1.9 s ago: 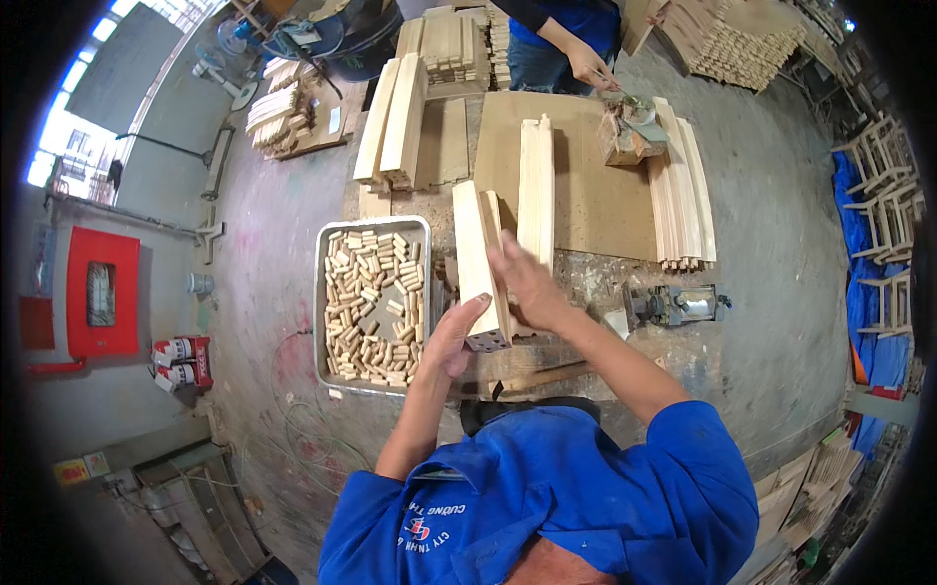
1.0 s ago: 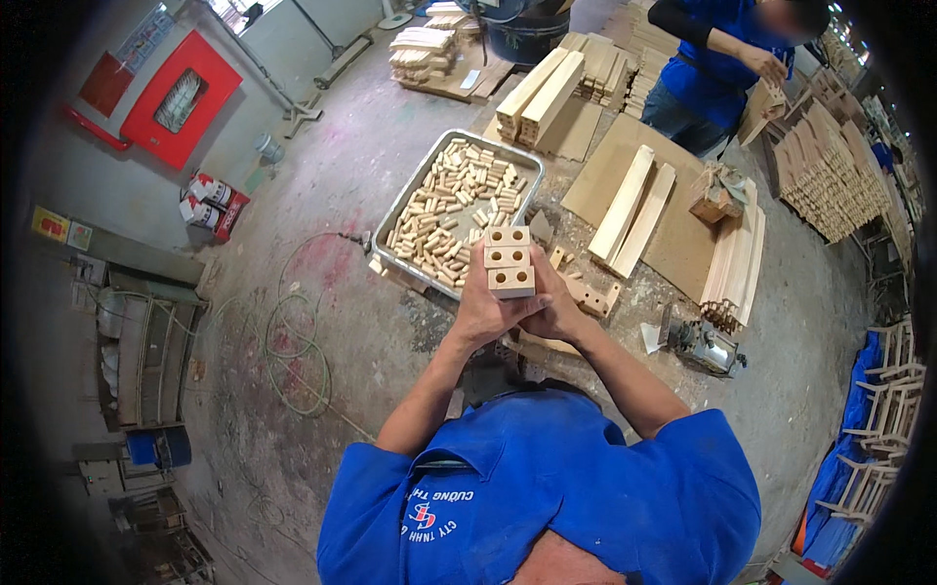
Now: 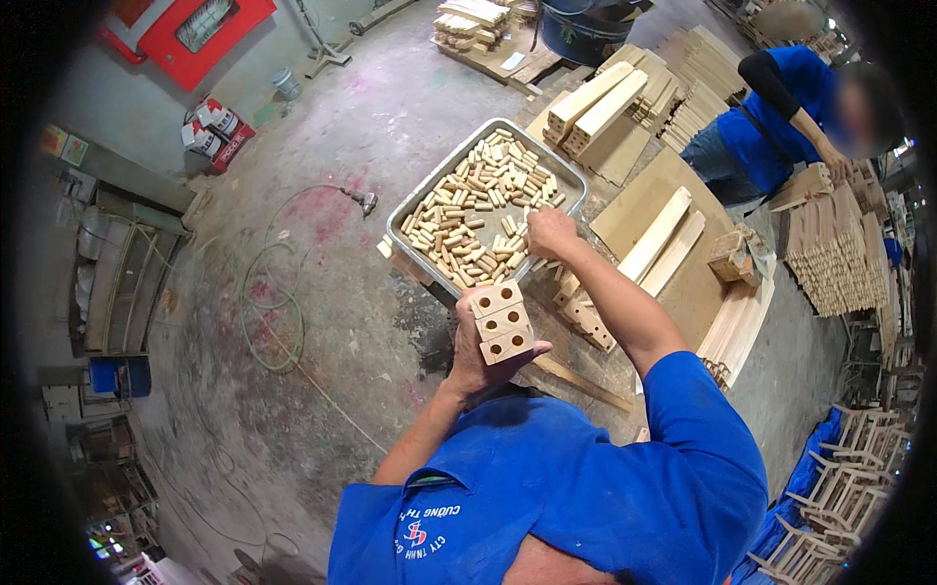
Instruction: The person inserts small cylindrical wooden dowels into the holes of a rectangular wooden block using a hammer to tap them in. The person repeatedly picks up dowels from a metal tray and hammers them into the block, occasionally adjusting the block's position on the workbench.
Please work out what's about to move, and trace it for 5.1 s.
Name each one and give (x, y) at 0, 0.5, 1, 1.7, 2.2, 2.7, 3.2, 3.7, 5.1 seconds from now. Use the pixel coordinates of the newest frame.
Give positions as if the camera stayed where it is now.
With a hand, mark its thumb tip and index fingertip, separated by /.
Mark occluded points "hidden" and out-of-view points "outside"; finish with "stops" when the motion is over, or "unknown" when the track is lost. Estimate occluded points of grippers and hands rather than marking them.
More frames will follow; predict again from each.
bundle of three drilled wooden slats: (501, 322) (503, 310) (519, 305) (547, 310) (557, 311) (552, 309) (545, 299) stops
small wooden dowel: hidden hidden (523, 212) (544, 262) (557, 298) (547, 297) (535, 283) (533, 273) (534, 269)
small wooden dowel: hidden hidden hidden hidden hidden hidden (558, 188) (566, 249) (554, 261)
left hand: (542, 352)/(497, 295) (544, 341)/(501, 290) (554, 335)/(498, 278) (576, 333)/(525, 273) (569, 327)/(528, 273) (562, 326)/(527, 273) (577, 330)/(518, 266) stops
right hand: (532, 232)/(533, 222) (522, 237)/(521, 231) (536, 216)/(528, 209) (560, 292)/(548, 275) (537, 203)/(535, 214) (504, 234)/(513, 220) (553, 195)/(550, 188) (563, 269)/(564, 254) (591, 309)/(574, 285)

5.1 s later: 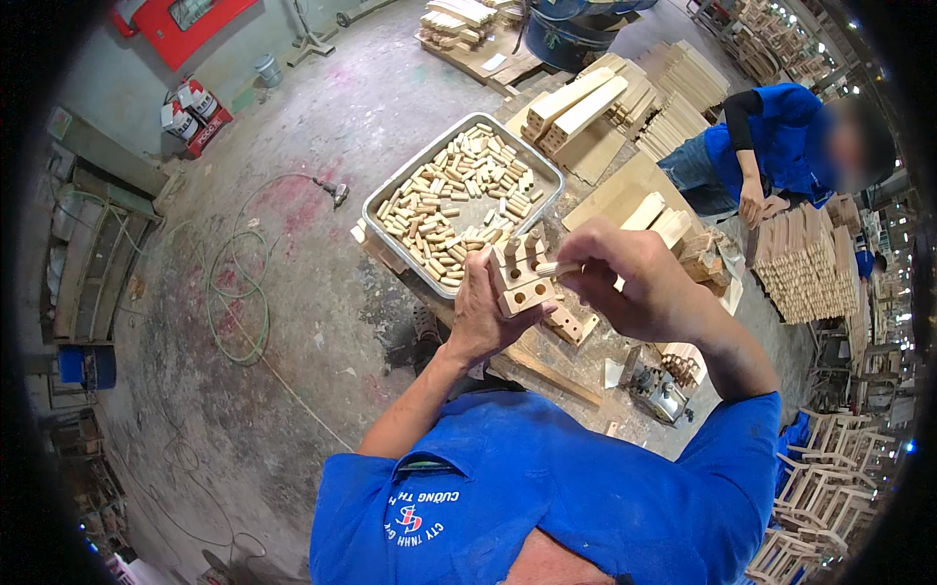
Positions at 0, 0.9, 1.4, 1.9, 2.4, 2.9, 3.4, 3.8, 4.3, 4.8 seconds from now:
bundle of three drilled wooden slats: (521, 279) (528, 289) (527, 290) (497, 299) (479, 286) (493, 273) (520, 270) (526, 272) (522, 273) (499, 279)
small wooden dowel: (509, 253) (519, 262) (525, 268) hidden hidden hidden (505, 242) hidden hidden hidden
small wooden dowel: (553, 269) (539, 283) (533, 288) hidden hidden hidden (513, 257) hidden hidden hidden
small wooden dowel: hidden hidden hidden hidden hidden (547, 220) (577, 258) (550, 254) (524, 249) hidden
small wooden dowel: hidden hidden hidden hidden hidden hidden hidden hidden (566, 261) (541, 255)
left hand: (553, 311)/(497, 247) (550, 304)/(504, 254) (534, 303)/(499, 255) (527, 323)/(490, 271) (513, 302)/(447, 248) (528, 288)/(470, 234) (553, 301)/(501, 244) (556, 301)/(510, 248) (552, 298)/(506, 248) (522, 284)/(485, 231)
right hand: (571, 284)/(556, 258) (554, 292)/(549, 274) (559, 177)/(558, 172) (469, 254)/(462, 245) (463, 235)/(462, 216) (548, 218)/(550, 216) (594, 262)/(590, 249) (561, 258)/(564, 253) (543, 275)/(545, 255) (537, 270)/(545, 249)

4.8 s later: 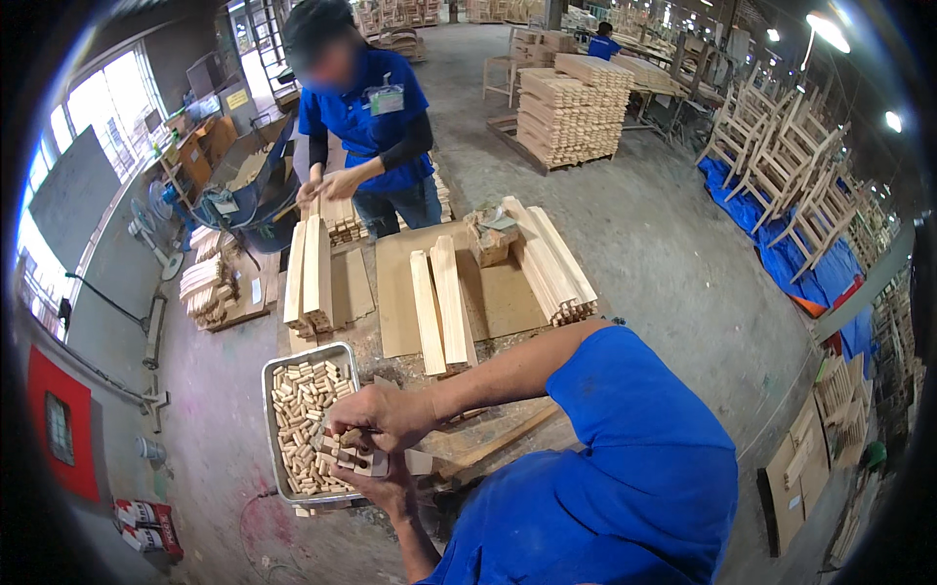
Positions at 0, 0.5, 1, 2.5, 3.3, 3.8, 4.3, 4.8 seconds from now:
bundle of three drilled wooden slats: (373, 458) (366, 458) (365, 455) (355, 452) (364, 442) stops
small wooden dowel: (348, 439) (342, 466) (345, 462) hidden (367, 445) stops
small wooden dowel: hidden (361, 400) (392, 409) hidden (358, 439) stops
left hand: (387, 444)/(333, 445) (386, 446)/(328, 451) (392, 439)/(331, 448) (389, 443)/(332, 453) (401, 431)/(342, 446) stops
right hand: (359, 447)/(345, 434) (346, 425)/(347, 408) (395, 412)/(393, 409) (366, 461)/(353, 452) (370, 430)/(360, 426) (365, 437)/(358, 432) (367, 443)/(356, 433) (371, 446)/(361, 435)

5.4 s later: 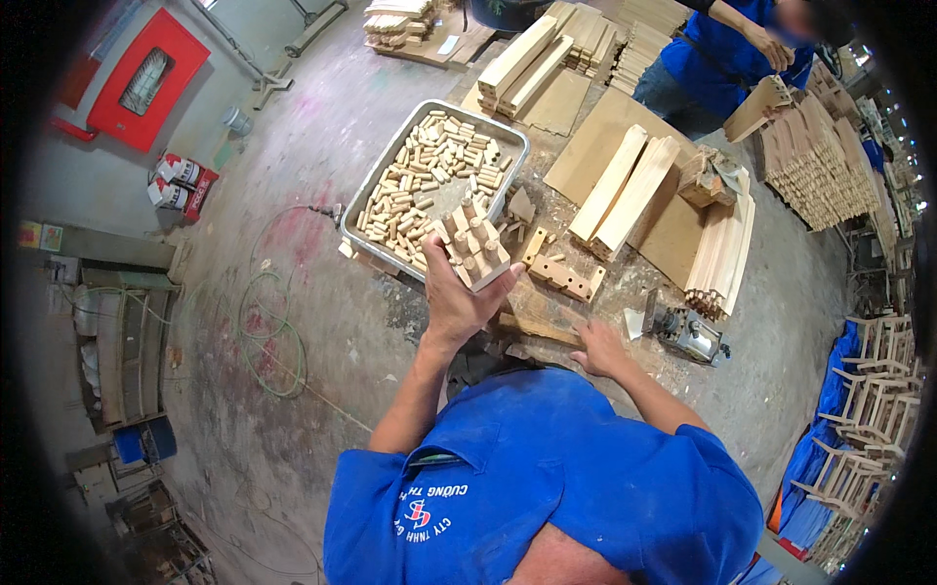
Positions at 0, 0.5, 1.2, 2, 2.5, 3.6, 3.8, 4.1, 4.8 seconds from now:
bundle of three drilled wooden slats: (473, 249) (462, 252) (489, 259) (501, 249) (489, 254) (495, 258) (492, 257) (502, 253) (504, 255)
wooden hammering stick: (548, 332) (571, 343) (536, 262) (573, 178) (702, 57) (660, 66) (531, 221) (619, 123) (568, 130)
left hand: (518, 269)/(458, 229) (507, 269)/(442, 230) (523, 282)/(469, 220) (535, 283)/(485, 225) (505, 304)/(473, 206) (513, 303)/(488, 213) (515, 300)/(493, 215) stops
right hand: (572, 350)/(576, 327) (601, 379)/(606, 358) (620, 298)/(624, 245) (642, 292)/(650, 244) (670, 236)/(680, 185) (659, 266)/(662, 205) (631, 290)/(631, 252) (636, 305)/(645, 256) (632, 307)/(633, 264)

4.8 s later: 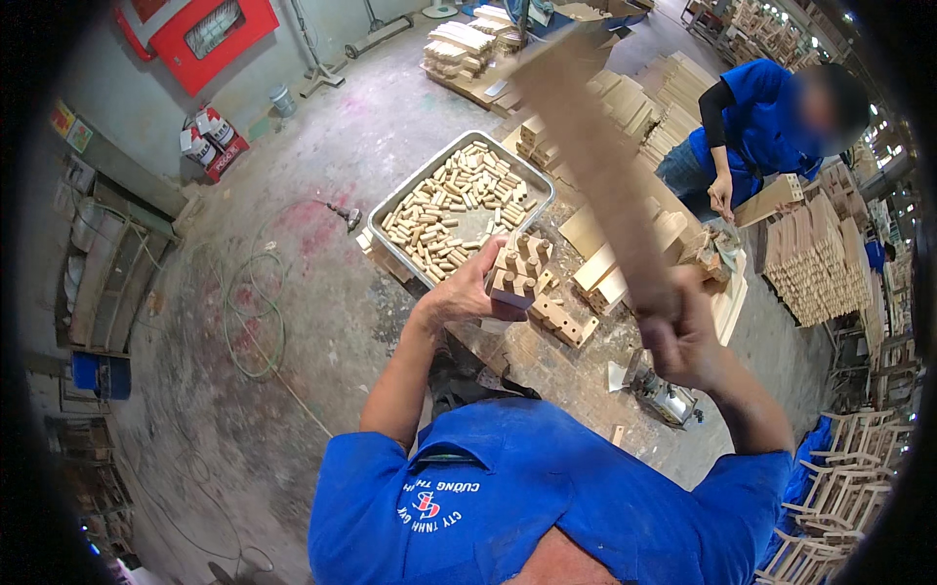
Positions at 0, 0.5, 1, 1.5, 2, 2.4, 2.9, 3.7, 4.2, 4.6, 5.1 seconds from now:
bundle of three drilled wooden slats: (517, 278) (515, 288) (483, 259) (518, 225) (635, 295) (736, 338) (743, 382) (721, 317) stops
wooden hammering stick: (600, 175) (576, 283) (541, 378) (572, 388) stops
left hand: (522, 316)/(519, 241) (523, 319)/(523, 244) (482, 265)/(472, 209) (468, 169)/(500, 154) (614, 240)/(623, 213) (727, 268)/(712, 248) (676, 391)/(677, 369) (705, 302)/(688, 302) (710, 307)/(694, 303) (689, 318)/(675, 311) (600, 279)/(580, 288)
right hand: (628, 330)/(634, 295) (624, 363)/(627, 334) (559, 405)/(566, 395) (500, 320)/(555, 260) (594, 376)/(654, 331) (700, 380)/(695, 365) (749, 385)/(740, 369) (731, 311)/(719, 318) (719, 322)/(715, 322) (729, 348)/(726, 345) (619, 290)/(610, 295)

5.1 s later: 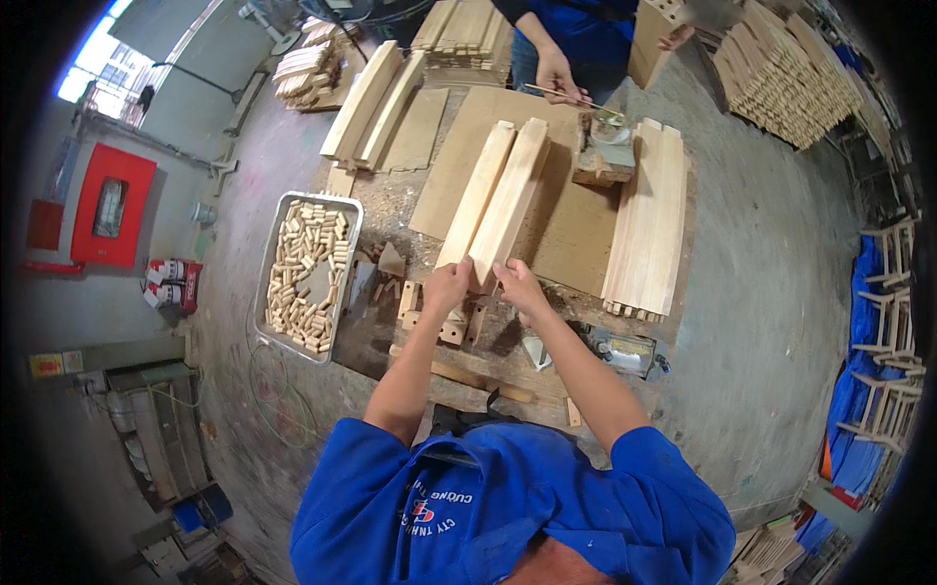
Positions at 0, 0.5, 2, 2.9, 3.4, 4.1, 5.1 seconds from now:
bundle of three drilled wooden slats: (508, 205) (511, 204) (348, 367) (328, 372) (319, 370) (313, 367) (358, 359)
left hand: (471, 259)/(465, 274) (486, 259)/(487, 283) (341, 388)/(297, 355) (352, 393)/(319, 348) (349, 388)/(324, 345) (347, 380)/(318, 342) (411, 363)/(398, 307)
right hand: (497, 260)/(503, 262) (497, 255)/(503, 266) (344, 405)/(335, 366) (359, 313)/(351, 293) (344, 308)/(343, 297) (304, 274)/(310, 276) (449, 350)/(445, 360)

